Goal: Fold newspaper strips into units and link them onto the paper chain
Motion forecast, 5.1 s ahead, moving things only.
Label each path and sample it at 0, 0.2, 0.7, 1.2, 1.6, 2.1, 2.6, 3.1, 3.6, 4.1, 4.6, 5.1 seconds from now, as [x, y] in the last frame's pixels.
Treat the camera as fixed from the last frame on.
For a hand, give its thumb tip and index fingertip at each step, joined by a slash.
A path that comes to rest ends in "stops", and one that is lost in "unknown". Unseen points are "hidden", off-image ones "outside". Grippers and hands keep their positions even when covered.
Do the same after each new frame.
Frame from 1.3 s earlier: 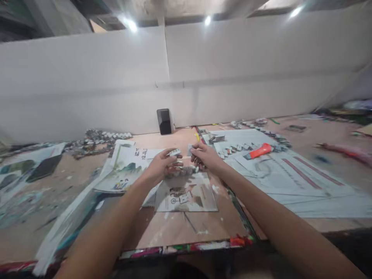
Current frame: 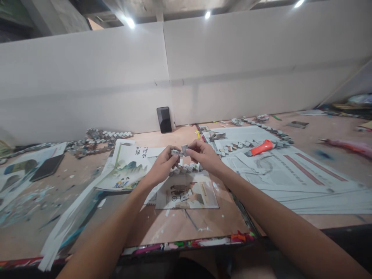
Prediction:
left hand: [179, 155]/[182, 153] [178, 154]/[180, 152] [179, 157]/[180, 152] [177, 151]/[179, 150] [178, 154]/[176, 147] [178, 157]/[175, 151] [177, 158]/[174, 152] [177, 155]/[173, 148] [178, 153]/[175, 150] [175, 153]/[176, 151] [179, 151]/[179, 152] [179, 151]/[178, 153]
right hand: [187, 151]/[190, 154] [186, 152]/[187, 154] [185, 153]/[183, 155] [186, 149]/[188, 152] [187, 149]/[190, 152] [186, 152]/[189, 154] [185, 152]/[187, 148] [185, 152]/[190, 152] [186, 150]/[192, 149] [188, 149]/[189, 149] [181, 162]/[180, 154] [182, 161]/[179, 155]

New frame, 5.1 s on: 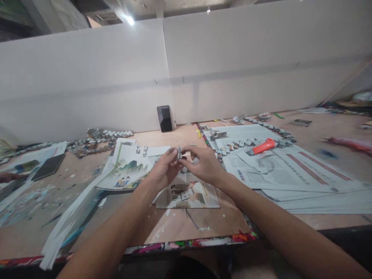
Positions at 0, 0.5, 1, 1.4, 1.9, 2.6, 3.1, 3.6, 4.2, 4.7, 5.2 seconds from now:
left hand: [179, 150]/[179, 152] [182, 154]/[183, 150] [181, 155]/[183, 148] [179, 150]/[184, 155] [178, 147]/[177, 148] [178, 148]/[175, 154] [179, 149]/[181, 150] [184, 156]/[185, 149] [182, 154]/[186, 144] [181, 153]/[184, 149] [179, 151]/[177, 151]
right hand: [183, 160]/[179, 154] [184, 158]/[180, 153] [185, 159]/[180, 151] [186, 155]/[187, 161] [183, 154]/[182, 151] [186, 155]/[184, 147] [184, 158]/[184, 149] [186, 159]/[186, 155] [188, 155]/[186, 152] [186, 156]/[187, 154] [189, 146]/[189, 150]

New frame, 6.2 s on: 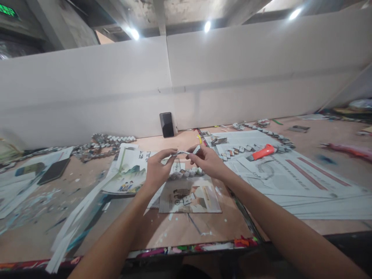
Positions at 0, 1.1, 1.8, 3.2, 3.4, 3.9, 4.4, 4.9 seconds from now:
small folded newspaper unit: [179, 153] [180, 155] [179, 131] [183, 124] [183, 125] [183, 122] [182, 121] [186, 125]
small folded newspaper unit: [194, 151] [193, 153] [192, 128] [195, 124] [195, 124] [191, 119] [190, 121] [192, 126]
left hand: [176, 155]/[178, 153] [174, 156]/[178, 154] [182, 132]/[181, 130] [183, 127]/[179, 126] [182, 128]/[180, 127] [181, 126]/[179, 125] [180, 126]/[179, 124] [184, 129]/[185, 127]
right hand: [189, 155]/[188, 156] [190, 157]/[187, 155] [190, 130]/[188, 133] [190, 127]/[187, 128] [190, 126]/[189, 128] [193, 116]/[191, 121] [193, 117]/[192, 123] [191, 125]/[198, 127]

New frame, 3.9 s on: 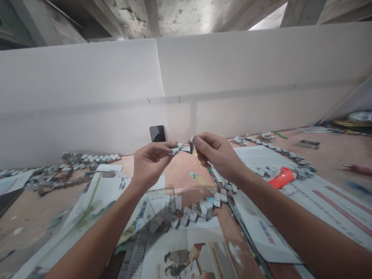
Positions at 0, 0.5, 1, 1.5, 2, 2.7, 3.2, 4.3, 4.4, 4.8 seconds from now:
small folded newspaper unit: [179, 148] [178, 147] [184, 153] [185, 154] [183, 154] [177, 149] [180, 150] [180, 155] stops
small folded newspaper unit: [191, 145] [190, 149] [194, 157] [194, 157] [193, 155] [185, 149] stops
left hand: [176, 154]/[172, 154] [175, 154]/[174, 152] [181, 160]/[182, 158] [182, 159]/[183, 159] [178, 160]/[182, 160] [178, 153]/[178, 148] [181, 149]/[181, 150] [184, 156]/[184, 150] stops
right hand: [195, 141]/[191, 147] [194, 144]/[194, 151] [191, 154]/[202, 158] [193, 156]/[203, 159] [188, 148]/[198, 157] [190, 150]/[189, 149] [191, 147]/[192, 148] [187, 159]/[183, 148] [186, 159]/[182, 147] [187, 157]/[185, 148]

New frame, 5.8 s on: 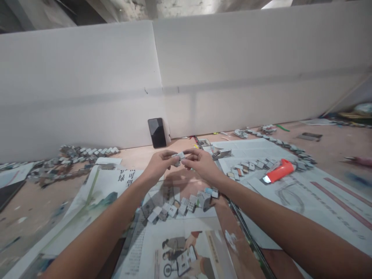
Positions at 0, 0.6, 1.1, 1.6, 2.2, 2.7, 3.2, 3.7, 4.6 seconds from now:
small folded newspaper unit: [176, 160] [161, 157] [173, 160] [179, 162] [180, 163] [178, 161] [178, 160] [180, 164] [181, 162]
small folded newspaper unit: [182, 157] [210, 214] [188, 168] [190, 162] [186, 165] [183, 162] [182, 157] [184, 157] [186, 162]
left hand: [180, 156]/[180, 155] [163, 155]/[162, 154] [173, 159]/[174, 155] [180, 161]/[180, 160] [182, 163]/[181, 160] [181, 162]/[183, 161] [179, 155]/[179, 160] [183, 161]/[179, 168] [186, 163]/[183, 171]
right hand: [182, 160]/[182, 153] [201, 210]/[193, 195] [190, 167]/[193, 166] [192, 160]/[187, 158] [189, 163]/[188, 162] [187, 163]/[188, 167] [184, 162]/[184, 155] [185, 165]/[181, 150] [188, 163]/[188, 164]

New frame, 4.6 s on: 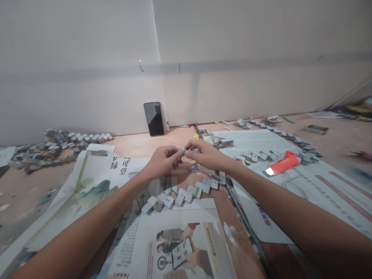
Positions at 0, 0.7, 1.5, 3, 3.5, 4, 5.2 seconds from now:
small folded newspaper unit: [180, 152] [188, 147] [188, 147] [188, 147] [188, 147] [188, 147] hidden
small folded newspaper unit: [185, 152] [192, 146] [192, 146] [192, 146] [192, 146] [192, 146] hidden
long zigzag newspaper chain: [258, 157] [258, 157] [255, 150] [258, 179] [265, 157] [296, 179] [251, 176]
left hand: [185, 152]/[181, 161] [182, 179]/[177, 178] [174, 189]/[170, 155] [67, 193]/[67, 177] [111, 189]/[110, 177] [208, 171]/[207, 170] [182, 145]/[181, 141]
right hand: [188, 152]/[187, 154] [193, 140]/[192, 136] [261, 153]/[259, 145] [263, 179]/[261, 166] [305, 147]/[306, 136] unknown

